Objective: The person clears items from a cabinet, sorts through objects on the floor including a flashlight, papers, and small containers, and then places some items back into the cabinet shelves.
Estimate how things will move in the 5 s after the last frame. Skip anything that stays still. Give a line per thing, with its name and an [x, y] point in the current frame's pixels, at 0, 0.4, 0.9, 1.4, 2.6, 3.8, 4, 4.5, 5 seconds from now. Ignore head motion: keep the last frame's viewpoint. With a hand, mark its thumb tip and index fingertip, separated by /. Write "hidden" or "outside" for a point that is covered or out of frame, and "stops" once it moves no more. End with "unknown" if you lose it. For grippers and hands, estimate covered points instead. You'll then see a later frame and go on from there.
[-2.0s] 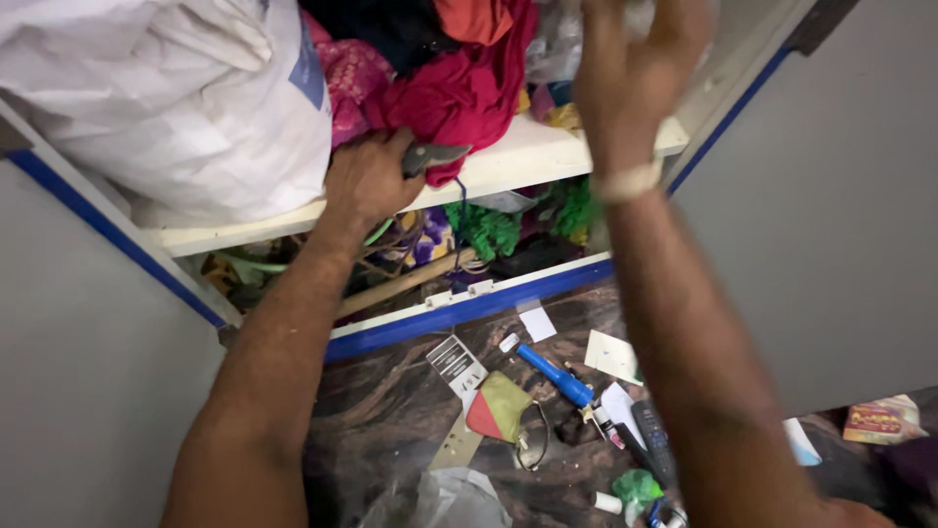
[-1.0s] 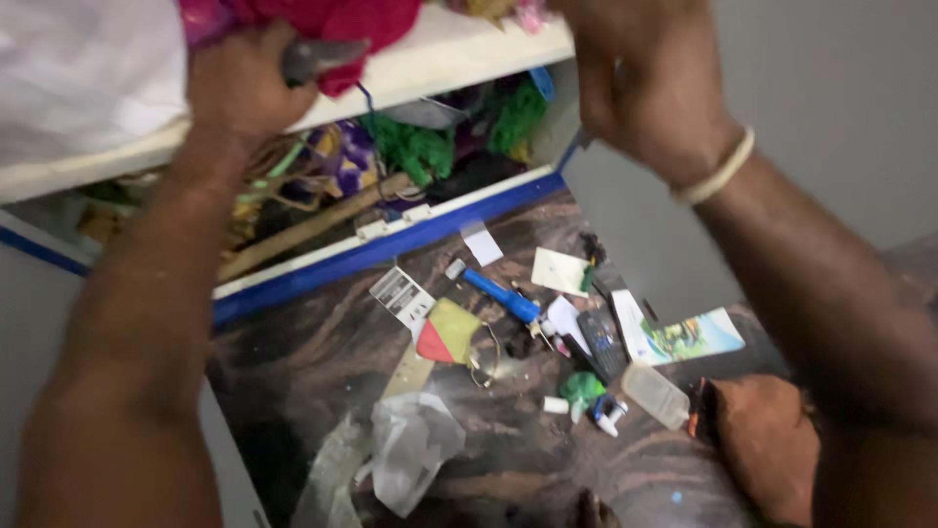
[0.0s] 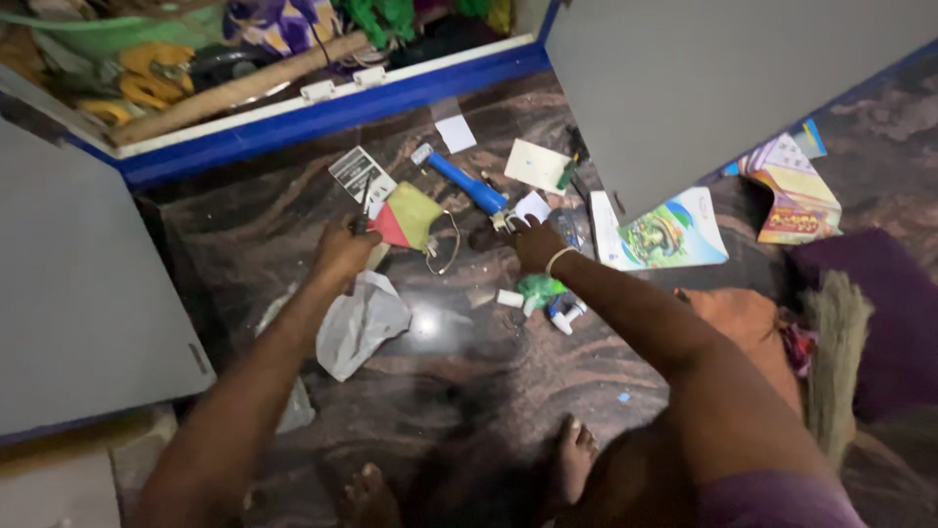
blue flashlight: [469, 185] [469, 185] [460, 221] [430, 267] [401, 252] [434, 228] [438, 240] [452, 272] [450, 268]
dark-handled cutting pliers: [361, 217] [321, 241] [371, 250] [409, 260] [382, 246] [406, 220] [406, 232] [422, 265] [420, 259]
crumpled green plastic wrapper: [539, 289] [539, 289] [539, 289] [539, 289] [539, 289] [523, 328] [529, 332] stops
metal hex key: hidden hidden hidden [497, 218] [490, 210] [505, 237] [505, 237] [521, 246] [521, 260]
left hand: [378, 235]/[370, 224] [336, 254]/[331, 257] [373, 270]/[361, 250] [417, 289]/[396, 251] [409, 263]/[416, 253] [437, 238]/[445, 234] [440, 249]/[448, 239] [455, 277]/[462, 266] [454, 274]/[460, 258]
right hand: [519, 256]/[501, 232] [498, 229]/[488, 204] [489, 251]/[490, 208] [447, 256]/[438, 247] [505, 206]/[499, 206] [537, 330]/[508, 308] [529, 297]/[517, 276] [522, 256]/[518, 248] [531, 283]/[532, 276]

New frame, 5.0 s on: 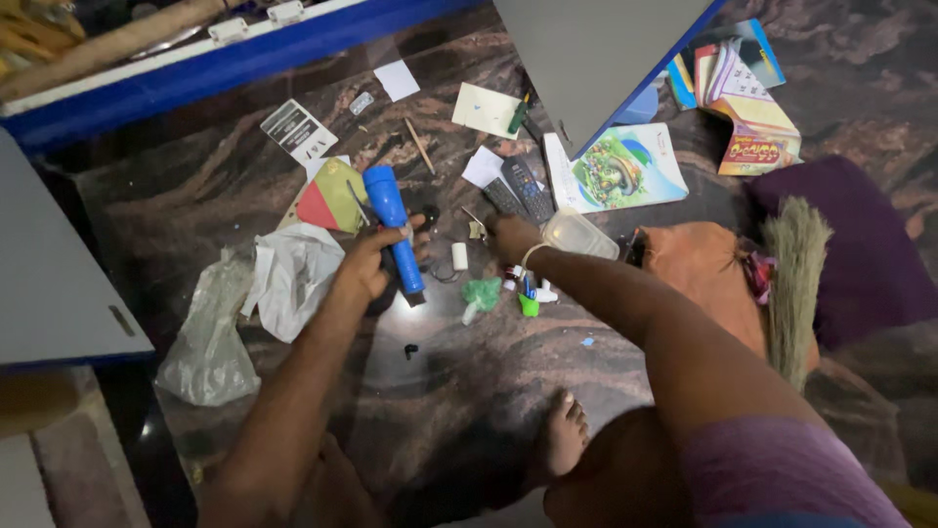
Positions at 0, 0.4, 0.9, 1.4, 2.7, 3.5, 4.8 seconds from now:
blue flashlight: [394, 227] [412, 239] [413, 236] [400, 238] [412, 247] [422, 222] [452, 213]
dark-handled cutting pliers: [366, 220] [387, 227] [388, 226] [372, 227] [389, 236] [397, 221] hidden
small white cylinder: [459, 255] [459, 255] [464, 257] [470, 258] [466, 264] [430, 238] [444, 251]
left hand: [403, 234]/[411, 217] [421, 246]/[429, 236] [421, 240]/[425, 231] [408, 243]/[409, 238] [422, 254]/[423, 249] [423, 219]/[429, 224] [450, 227]/[460, 225]
right hand: [490, 240]/[491, 233] [494, 240]/[497, 231] [444, 239]/[448, 241] [478, 257]/[464, 245] [475, 272]/[475, 259] [444, 267]/[448, 227] [532, 362]/[518, 351]

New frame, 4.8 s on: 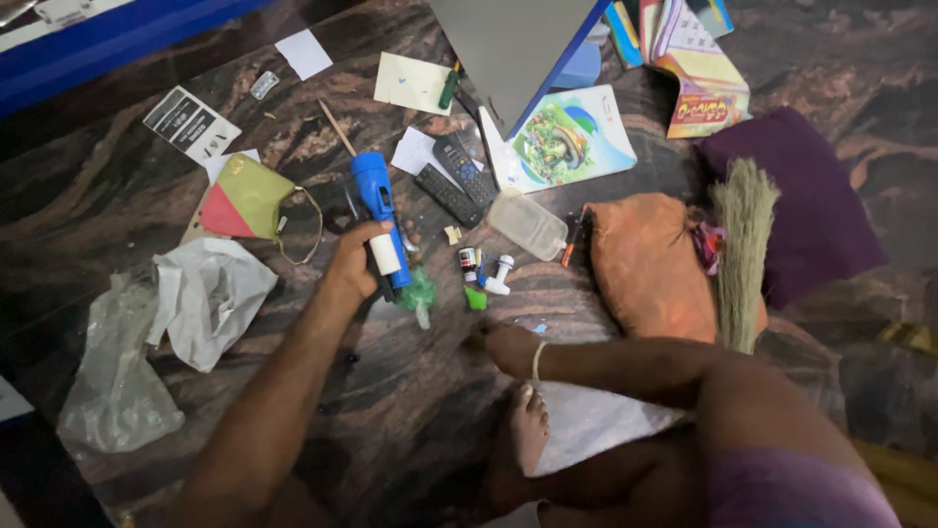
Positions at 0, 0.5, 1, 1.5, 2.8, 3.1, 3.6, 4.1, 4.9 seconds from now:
blue flashlight: [383, 217] [398, 225] [422, 218] [459, 217] [571, 121] stops
small white cylinder: [384, 254] [391, 264] [414, 252] [459, 248] [571, 170] stops
white book with green cover picture: [558, 141] [558, 141] [590, 138] [638, 179] [664, 166] stops
black remote with coloured buttons: [465, 169] [465, 169] [465, 169] [465, 169] [465, 169] [449, 171] [435, 197] stops
slim black remote: [448, 195] [448, 195] [448, 195] [448, 195] [448, 195] [425, 185] [379, 191] stops
screwdriver with yellow shaft and green handle: [450, 85] [450, 85] [450, 85] [450, 85] [450, 85] [450, 85] [450, 85] [461, 81] [428, 180]
grey cabinet door with blue edge: [513, 47] [513, 47] [513, 47] [513, 47] [513, 47] [513, 47] outside stops
left hand: [386, 226]/[398, 221] [395, 236]/[411, 232] [418, 229]/[434, 213] [465, 230]/[465, 230] [525, 217]/[525, 168] [466, 254]/[466, 222] [401, 255]/[388, 226] stops
right hand: [495, 352]/[480, 342] [420, 221]/[426, 212] [561, 189]/[556, 173] [615, 227]/[618, 215] [579, 183]/[584, 153] [569, 187]/[576, 144] [515, 148]/[517, 126] [441, 122]/[448, 97] [469, 210]/[471, 198]

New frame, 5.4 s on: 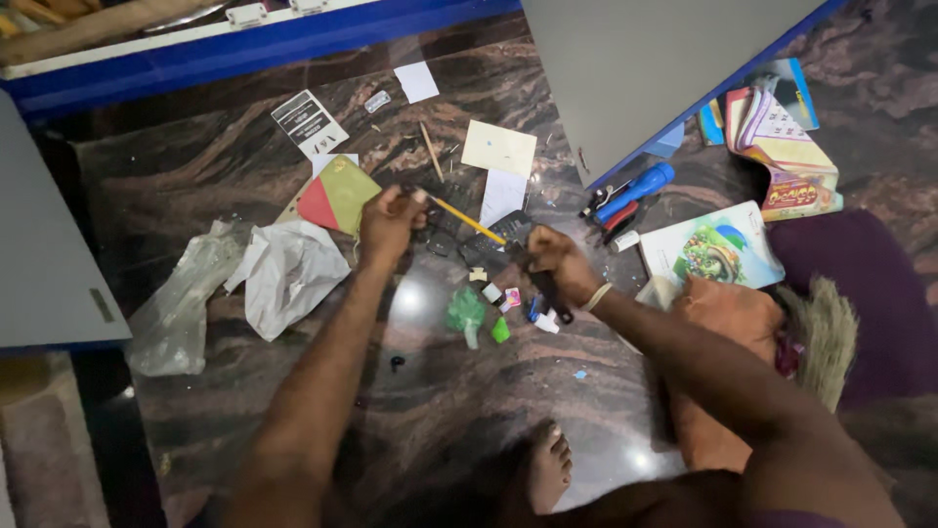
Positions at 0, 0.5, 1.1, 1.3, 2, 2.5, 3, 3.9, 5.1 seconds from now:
black remote with coloured buttons: [494, 242] [494, 242] [494, 242] [494, 242] [494, 242] [494, 242] [494, 242] [519, 245] [663, 173]
slim black remote: [444, 223] [444, 223] [444, 223] [444, 223] [444, 223] [444, 223] [444, 223] [444, 223] [673, 172]
screwdriver with yellow shaft and green handle: [488, 233] [615, 218] [698, 190] [683, 173] stops
left hand: [424, 197]/[418, 193] [380, 200]/[388, 193] [441, 239]/[436, 232] [452, 260]/[455, 248] [467, 234]/[491, 217] [483, 216]/[504, 216] [502, 277]/[502, 262] [525, 248]/[511, 223] [518, 262]/[519, 235]
right hand: [531, 263]/[535, 253] [645, 251]/[642, 239] [687, 200]/[697, 191] [673, 187]/[672, 182] [619, 237]/[655, 208] [505, 272]/[508, 226] [648, 185]/[647, 180] [532, 265]/[527, 242] [645, 185]/[674, 180]

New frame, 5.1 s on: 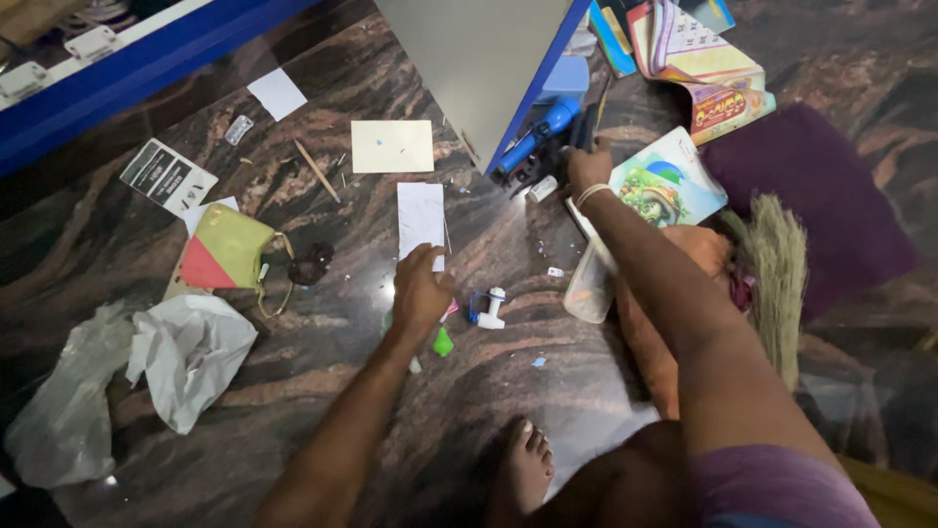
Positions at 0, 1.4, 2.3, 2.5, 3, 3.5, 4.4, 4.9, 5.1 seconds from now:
black remote with coloured buttons: [580, 132] [560, 171] [560, 171] [560, 171] [560, 171] [560, 171] [560, 171] hidden hidden
slim black remote: [591, 129] [575, 169] [575, 169] [575, 169] [575, 169] [575, 169] [575, 169] hidden hidden
green and pink face mask: [224, 248] [236, 241] [219, 307] stops
wooden pencil: [317, 170] [317, 170] [317, 170] [317, 170] [353, 279] [317, 276] stops
white and blue plastic tap: [490, 311] [490, 311] [490, 311] [490, 311] [490, 311] [490, 311] [486, 311] [537, 136] [533, 131]
bright green cap: [443, 342] [443, 342] [443, 342] [443, 342] [443, 342] [443, 342] [446, 287] [446, 265] [461, 250]
small dark bottle with white cap: [439, 303] [439, 303] [439, 303] [439, 303] [439, 303] [428, 301] [347, 273] stops
left hand: [448, 275]/[440, 247] [272, 276]/[244, 254] [257, 336]/[236, 327] [330, 320]/[325, 315] [362, 301]/[354, 297] [433, 347]/[435, 311] [469, 326]/[471, 301] [440, 268]/[447, 253] [463, 256]/[459, 237]
right hand: [567, 148]/[596, 134] [445, 263]/[434, 227] [463, 252]/[480, 255] [460, 265]/[458, 271] [454, 292]/[457, 297] [484, 268]/[478, 273] [490, 301]/[487, 300] [564, 126]/[566, 127] [559, 176]/[559, 172]

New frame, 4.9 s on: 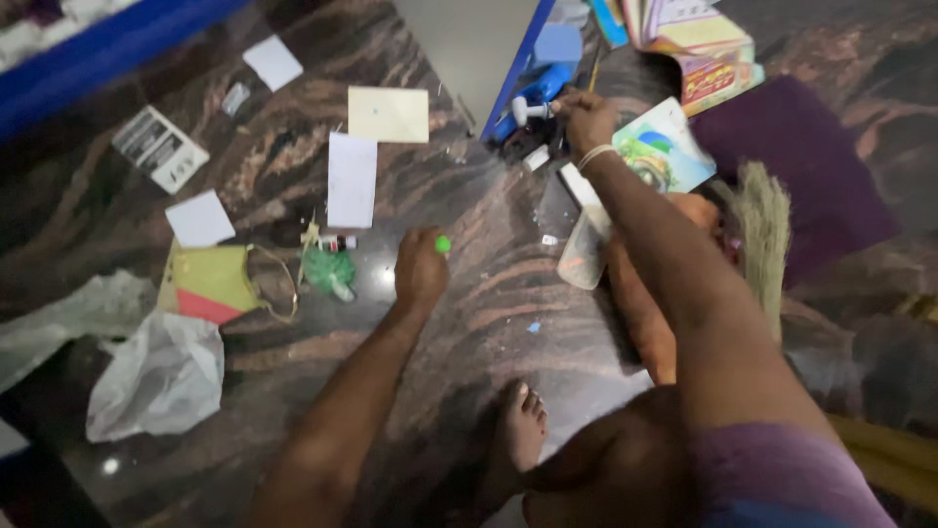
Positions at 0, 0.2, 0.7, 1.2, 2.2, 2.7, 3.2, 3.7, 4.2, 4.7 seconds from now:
green and pink face mask: [214, 283] [214, 283] [214, 283] [214, 283] [214, 283] [214, 283] [207, 332] [162, 367] [135, 393] [135, 393]
bright green cap: [441, 245] [455, 229] [525, 172] [557, 117] stops
small yellow piece: hidden hidden hidden [427, 258] [492, 227] hidden hidden hidden hidden hidden
left hand: [435, 247]/[441, 231] [457, 235]/[453, 216] [477, 221]/[472, 199] [418, 252]/[423, 245] [460, 245]/[443, 228] [304, 304]/[288, 257] [232, 357]/[169, 331] [150, 375]/[121, 360] [329, 311]/[327, 292] [265, 244]/[268, 234]
right hand: [554, 102]/[557, 102] [550, 151]/[550, 148] [539, 166]/[537, 164] [548, 151]/[549, 150] [495, 240]/[482, 223] [502, 237]/[494, 232] [478, 257]/[477, 257] [469, 260]/[472, 256] [398, 269]/[395, 266] [357, 256]/[355, 238]

